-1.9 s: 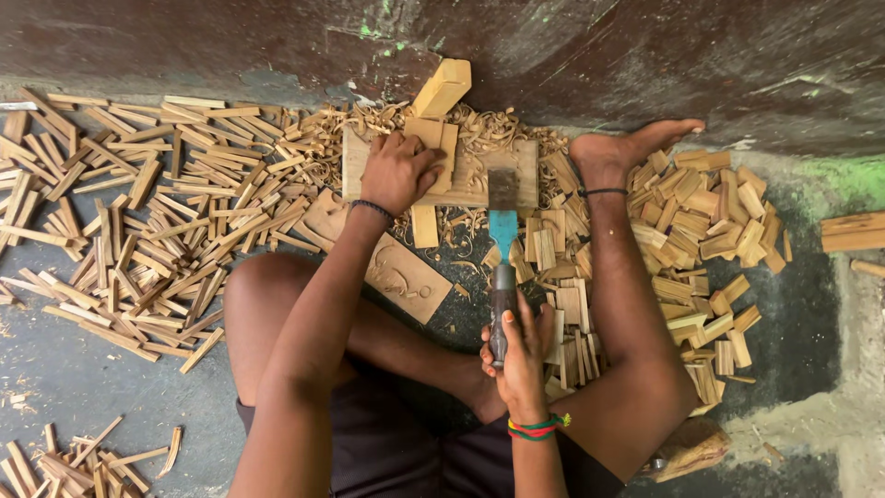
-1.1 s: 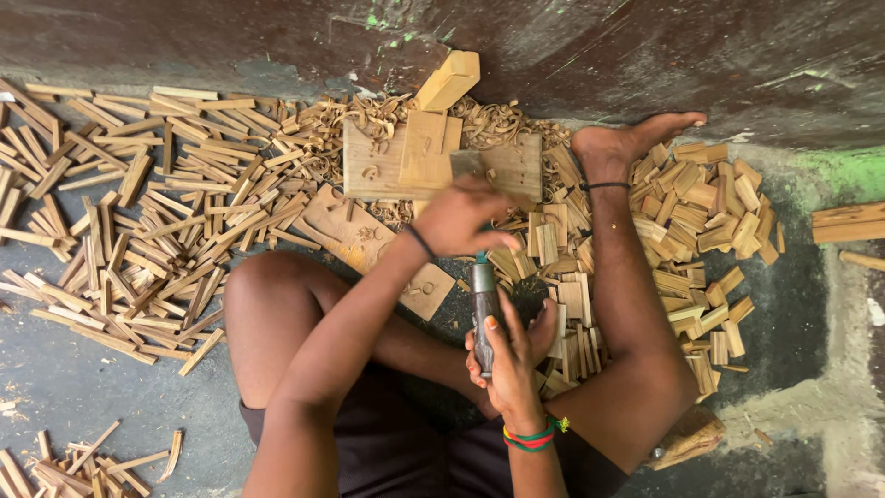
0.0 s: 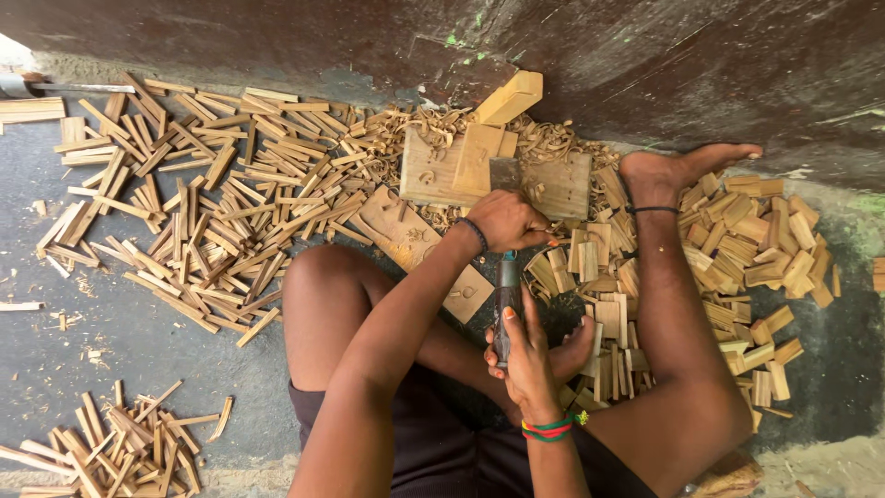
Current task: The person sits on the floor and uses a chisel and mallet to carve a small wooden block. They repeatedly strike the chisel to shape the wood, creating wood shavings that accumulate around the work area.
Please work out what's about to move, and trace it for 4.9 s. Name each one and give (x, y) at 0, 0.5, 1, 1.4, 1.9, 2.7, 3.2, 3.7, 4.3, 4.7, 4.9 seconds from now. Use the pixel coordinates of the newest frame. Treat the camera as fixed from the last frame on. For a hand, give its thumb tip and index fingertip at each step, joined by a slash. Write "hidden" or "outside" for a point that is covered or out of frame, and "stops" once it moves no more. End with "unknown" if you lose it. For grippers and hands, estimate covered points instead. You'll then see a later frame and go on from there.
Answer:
wide chisel with teal blade and dark handle: (507, 261) (511, 221) (585, 232) (590, 271) (574, 271) (536, 274) (557, 257) (559, 260) (531, 263) (535, 256) (535, 255)
thin wooden stick: (501, 144) (501, 144) (501, 144) (355, 230) (123, 367) hidden hidden hidden hidden hidden hidden
left hand: (548, 239)/(530, 237) (557, 199)/(535, 197) (541, 192)/(523, 169) (495, 136)/(485, 127) (136, 364)/(125, 379) (372, 289)/(328, 254) (521, 184)/(508, 149) (519, 187)/(507, 134) outside outside outside
right hand: (509, 309)/(516, 281) (512, 264)/(519, 240) (579, 281)/(578, 259) (583, 316)/(584, 292) (563, 309)/(559, 305) (522, 306)/(523, 304) (546, 297)/(544, 294) (553, 304)/(548, 298) (499, 293)/(515, 286) (509, 293)/(522, 284) (509, 293)/(514, 288)

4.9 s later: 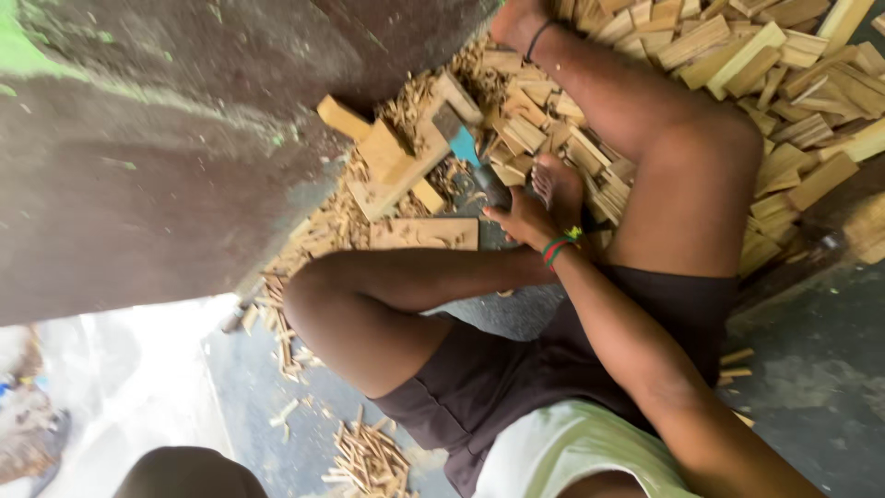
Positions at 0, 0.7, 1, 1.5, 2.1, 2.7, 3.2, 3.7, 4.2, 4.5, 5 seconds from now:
wide chisel with teal blade and dark handle: (477, 166) (477, 166) (469, 150) (479, 154) (473, 146) (466, 146) (453, 152) (451, 154) (458, 156) stops
thin wooden stick: hidden hidden hidden hidden hidden hidden hidden hidden (372, 137) (370, 137) (350, 131)
left hand: (230, 441)/(147, 420) (156, 451)/(121, 444) (144, 400)/(121, 398) (175, 357)/(165, 357) (286, 279)/(282, 280) (294, 206)/(294, 197) (307, 201)/(304, 198) (366, 139)/(371, 131) (367, 139)/(367, 123) (339, 133)/(329, 131) (343, 121)/(342, 118)
right hand: (478, 209)/(498, 199) (477, 215)/(491, 206) (477, 198)/(490, 193) (486, 200)/(498, 196) (477, 190)/(486, 184) (465, 189)/(478, 182) (453, 193)/(466, 188) (452, 194)/(465, 194) (458, 196)/(473, 196) stops

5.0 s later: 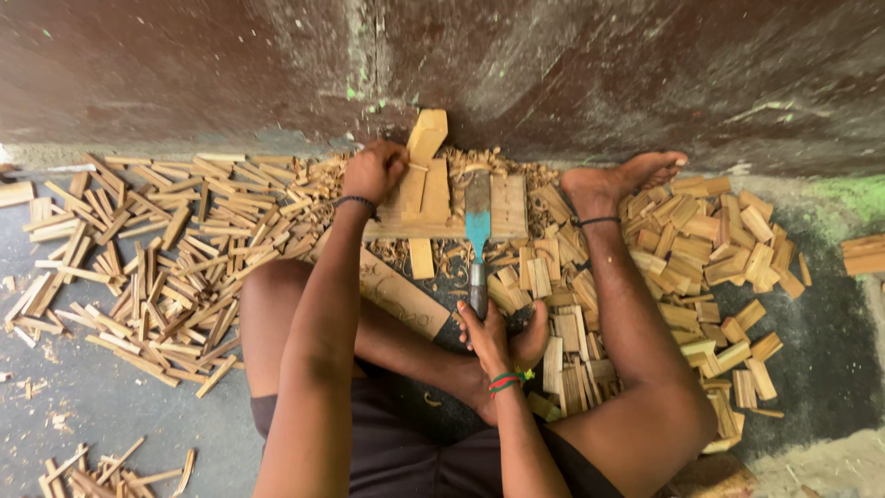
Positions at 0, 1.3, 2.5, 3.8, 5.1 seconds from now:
wide chisel with teal blade and dark handle: (477, 261) (471, 274) (457, 311) (453, 301) (501, 258)
thin wooden stick: (413, 166) (425, 184) stops
left hand: (412, 148)/(410, 141) (427, 204)/(404, 183) (498, 294)/(482, 290) (494, 280)/(473, 282) (454, 232)/(444, 227)
right hand: (457, 300)/(462, 304) (454, 320)/(463, 325) (460, 363)/(478, 324) (462, 347)/(471, 316) (503, 306)/(513, 279)

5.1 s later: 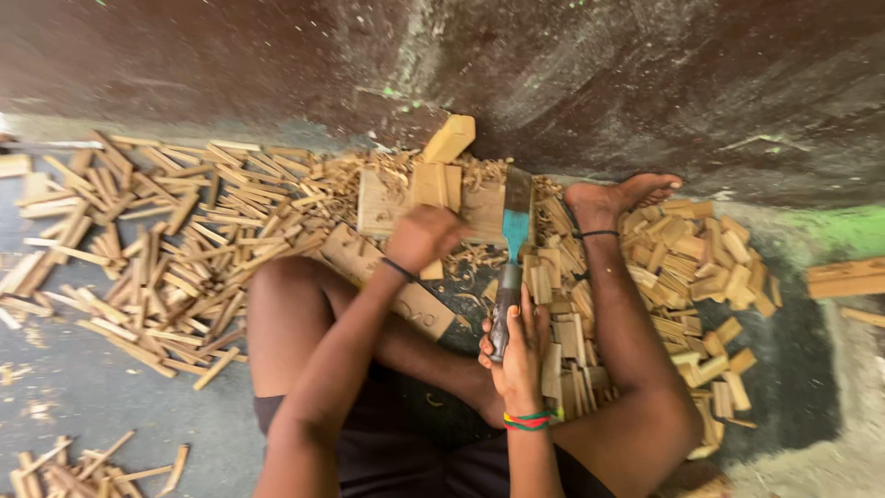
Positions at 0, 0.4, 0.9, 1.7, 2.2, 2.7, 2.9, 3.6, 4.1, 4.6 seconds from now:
wide chisel with teal blade and dark handle: (512, 263) (495, 304) (496, 305) (493, 303) (492, 301) (494, 305) (498, 309) (485, 310) (483, 310) (472, 312)
left hand: (469, 235)/(458, 230) (447, 214)/(439, 189) (445, 213)/(428, 186) (441, 200)/(432, 193) (450, 173)/(430, 183) (444, 162)/(422, 166) (440, 225)/(421, 192) (437, 220)/(425, 187) (440, 219)/(424, 187) (504, 296)/(503, 256)
right hand: (513, 309)/(520, 284) (495, 347)/(507, 322) (496, 346)/(508, 321) (489, 348)/(505, 323) (488, 346)/(506, 321) (491, 350)/(507, 326) (494, 352)/(509, 327) (481, 361)/(500, 330) (479, 361)/(497, 329) (476, 365)/(489, 331)

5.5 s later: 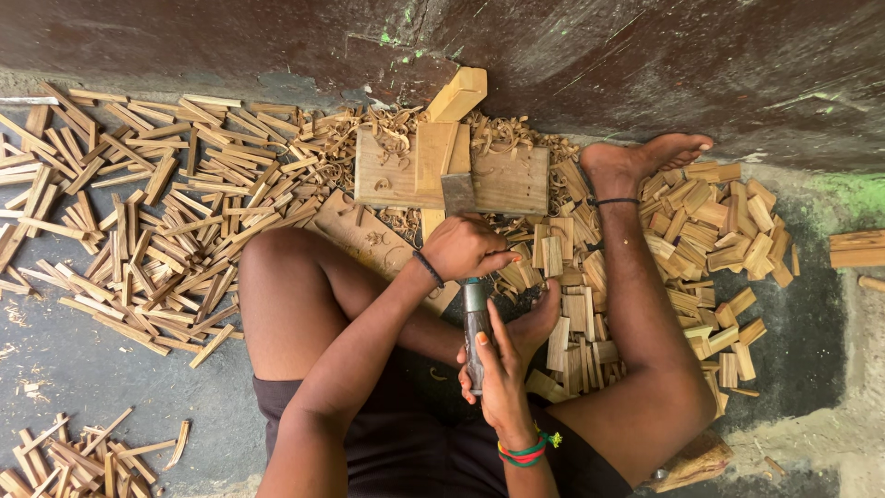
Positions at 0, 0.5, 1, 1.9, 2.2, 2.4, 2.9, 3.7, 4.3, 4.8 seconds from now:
wide chisel with teal blade and dark handle: (472, 281) (477, 282) (518, 292) (500, 286) (495, 286) (486, 290) (473, 282) (464, 252) (459, 223) (528, 257)
left hand: (515, 259)/(497, 253) (519, 253)/(511, 243) (462, 162)/(440, 151) (453, 145)/(419, 137) (490, 233)/(475, 194) (534, 283)/(529, 245) (522, 260)/(495, 259) (512, 231)/(489, 232) (509, 200)/(487, 200) (448, 187)/(439, 161)
right hand: (481, 337)/(490, 301) (484, 338)/(492, 303) (516, 339)/(530, 310) (500, 338)/(515, 307) (495, 336)/(510, 304) (491, 339)/(502, 306) (482, 333)/(490, 299) (461, 305)/(478, 272) (467, 268)/(475, 239) (530, 301)/(533, 276)

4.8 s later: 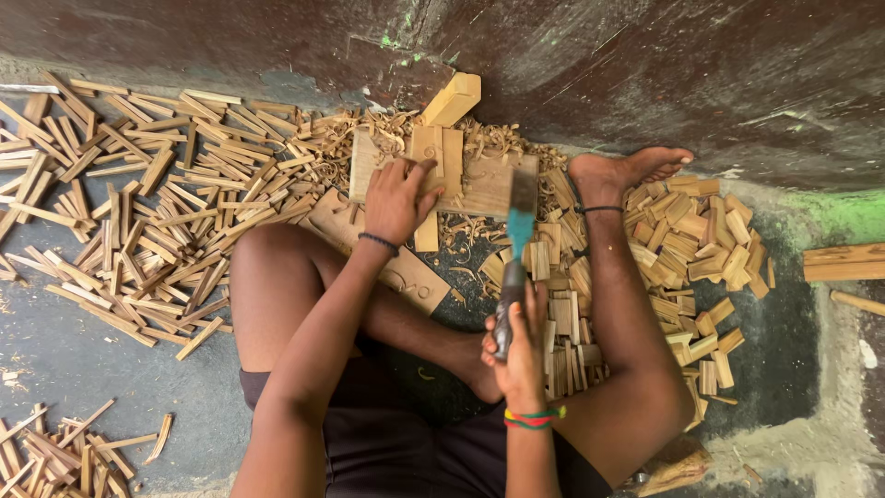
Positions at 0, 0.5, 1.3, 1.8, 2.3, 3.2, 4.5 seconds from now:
wide chisel with teal blade and dark handle: (516, 260) (489, 266) (482, 270) (477, 277) (480, 282) (452, 285) (442, 268)
left hand: (440, 189)/(431, 164) (448, 181)/(446, 161) (448, 181)/(447, 158) (427, 183)/(429, 131) (483, 230)/(471, 172) (490, 263)/(467, 260) (482, 247)/(455, 241)
right hand: (517, 302)/(520, 279) (489, 309)/(501, 285) (474, 320)/(497, 286) (473, 328)/(492, 295) (481, 334)/(496, 301) (460, 340)/(470, 306) (432, 323)/(459, 289)

